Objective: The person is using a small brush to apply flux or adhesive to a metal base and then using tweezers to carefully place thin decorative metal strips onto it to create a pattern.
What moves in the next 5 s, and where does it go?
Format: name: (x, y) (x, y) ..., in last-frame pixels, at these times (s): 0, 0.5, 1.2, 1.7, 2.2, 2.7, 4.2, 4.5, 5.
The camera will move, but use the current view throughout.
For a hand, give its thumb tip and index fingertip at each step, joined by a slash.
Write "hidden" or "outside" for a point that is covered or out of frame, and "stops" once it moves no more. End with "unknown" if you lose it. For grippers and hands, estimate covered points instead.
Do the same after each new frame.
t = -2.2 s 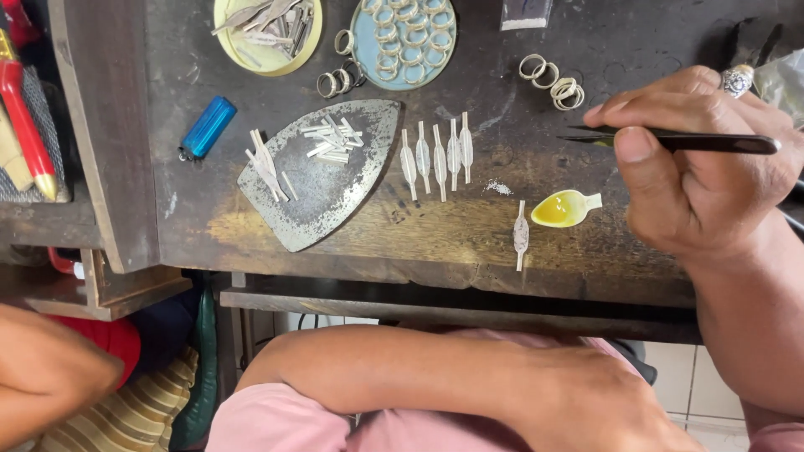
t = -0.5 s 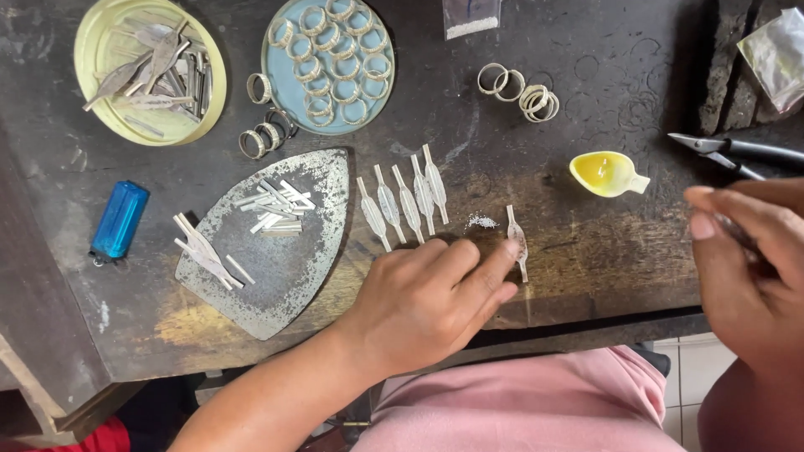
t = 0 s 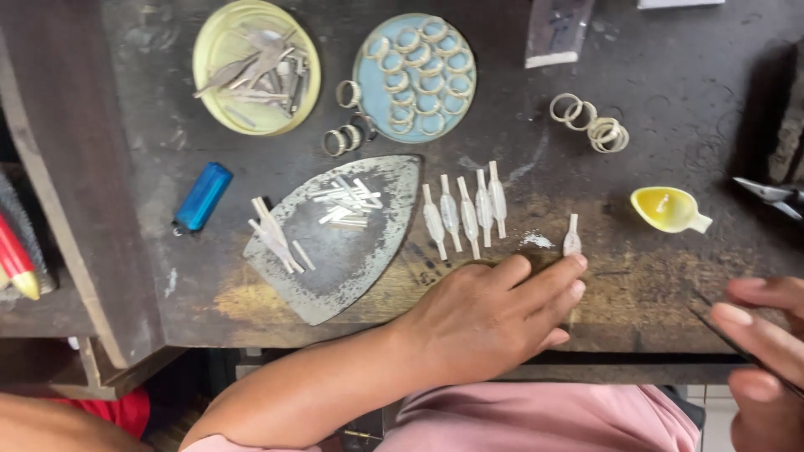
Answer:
black metal tweezers: (747, 352) (605, 267) (420, 156) (456, 150) (664, 360) (707, 350) (637, 337) (710, 316) (705, 300)
thin silver strip: hidden hidden (339, 198) (339, 198) (605, 264) (616, 264) (573, 253) stops
left hand: (563, 332)/(576, 287) (539, 358)/(496, 342) (539, 362)/(575, 332) (523, 368)/(501, 349) (565, 334)/(551, 308) (572, 333)/(572, 296) (574, 322)/(558, 298) (573, 333)/(568, 308) (574, 340)/(571, 316)
right hand: (762, 378)/(720, 316) (638, 263)/(653, 244) (392, 168)/(393, 165) (422, 163)/(422, 164) (642, 327)/(650, 330) (671, 313)/(686, 315) (601, 301)/(621, 300) (665, 294)/(680, 285) (661, 279)/(660, 280)

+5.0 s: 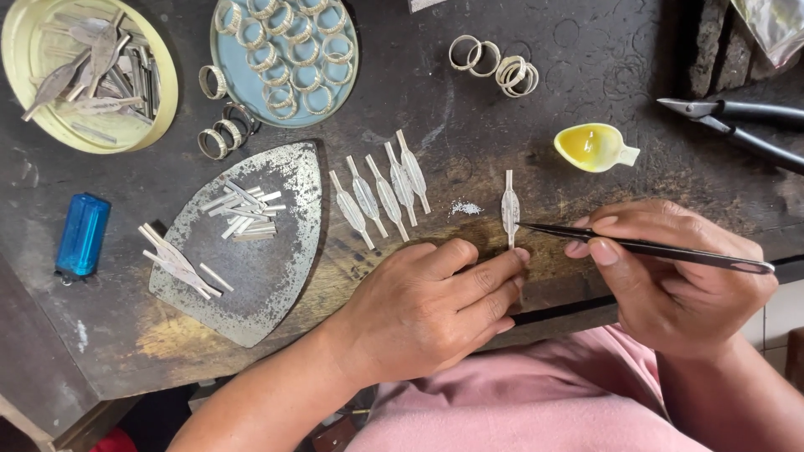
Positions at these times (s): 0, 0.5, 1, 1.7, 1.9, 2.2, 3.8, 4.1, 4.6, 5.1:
black metal tweezers: (646, 247) (636, 245) (635, 244) (650, 252) (648, 252) (649, 249) (661, 243) (705, 262) (672, 239) (676, 235)
thin silver strip: (510, 211) (512, 210) (514, 210) (517, 211) (517, 211) (517, 211) (531, 179) (536, 167) stops
left hand: (519, 314)/(513, 289) (519, 303)/(514, 273) (517, 296)/(506, 272) (513, 288)/(504, 265) (512, 289)/(502, 265) (514, 289)/(503, 265) (522, 306)/(516, 282) (529, 306)/(519, 282) (534, 319)/(522, 295) (515, 317)/(507, 290)
right hand: (598, 233)/(598, 232) (591, 228)/(597, 222) (585, 225)/(593, 221) (600, 238)/(604, 228) (599, 237)/(603, 227) (598, 234)/(604, 225) (612, 220)/(615, 211) (660, 250)/(657, 224) (651, 252)/(675, 204) outside/(802, 98)

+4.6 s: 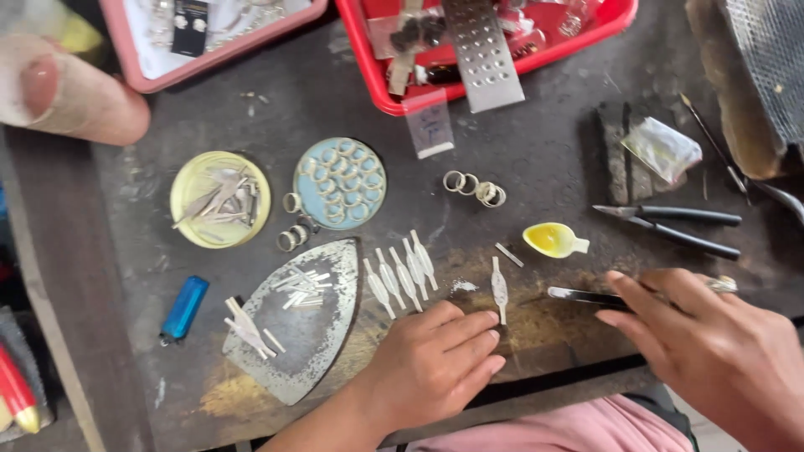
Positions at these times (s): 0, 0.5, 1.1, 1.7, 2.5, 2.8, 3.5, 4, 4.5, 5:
black metal tweezers: (616, 300) (618, 297) (618, 297) (618, 297) (659, 270) (659, 262) stops
small thin brush: (714, 142) (714, 142) (696, 129) (652, 293) (671, 294) (641, 237) (623, 227) (612, 260) (553, 275) (551, 275)
left hand: (505, 355)/(497, 339) (494, 357)/(489, 338) (496, 353)/(488, 335) (510, 351)/(503, 331) (510, 349)/(500, 329) (515, 364)/(513, 335) (513, 357)/(507, 331) (507, 354)/(502, 331) stops
right hand: (605, 312)/(614, 274) (723, 158)/(729, 197) (721, 162)/(741, 197) (652, 327)/(631, 314) (664, 308)/(671, 288) (637, 245)/(635, 240) (625, 234)/(623, 231) (633, 260)/(627, 254) (563, 277)/(567, 271) (560, 278)/(562, 270)

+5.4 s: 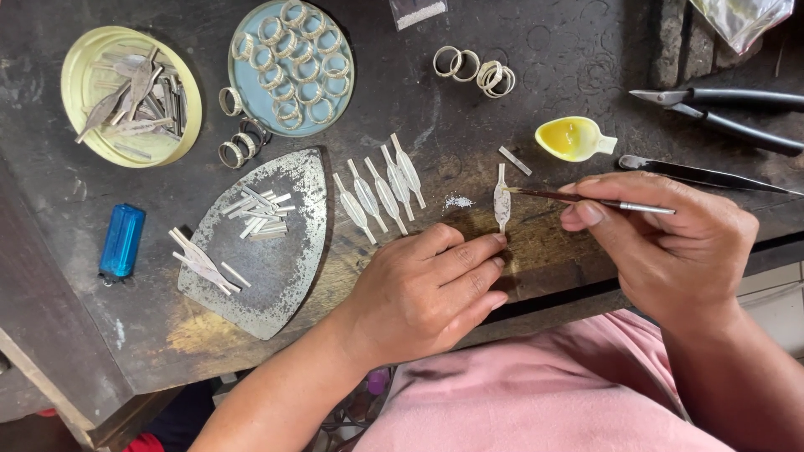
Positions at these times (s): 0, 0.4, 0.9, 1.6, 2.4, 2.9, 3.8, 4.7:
small thin brush: (590, 200) (653, 183) (670, 150) (627, 207) (594, 205) (601, 220) (602, 224) (610, 227)
left hand: (507, 292)/(501, 264) (512, 291)/(502, 262) (516, 292)/(507, 263) (511, 297)/(501, 269) (509, 296)/(499, 268) (514, 300)/(505, 274) (510, 315)/(488, 302) (524, 320)/(490, 312)
right hand: (575, 198)/(583, 190) (653, 177)/(648, 172) (674, 138)/(664, 134) (634, 205)/(626, 199) (589, 204)/(583, 195) (595, 224)/(587, 210) (607, 231)/(587, 212) (625, 234)/(609, 214)

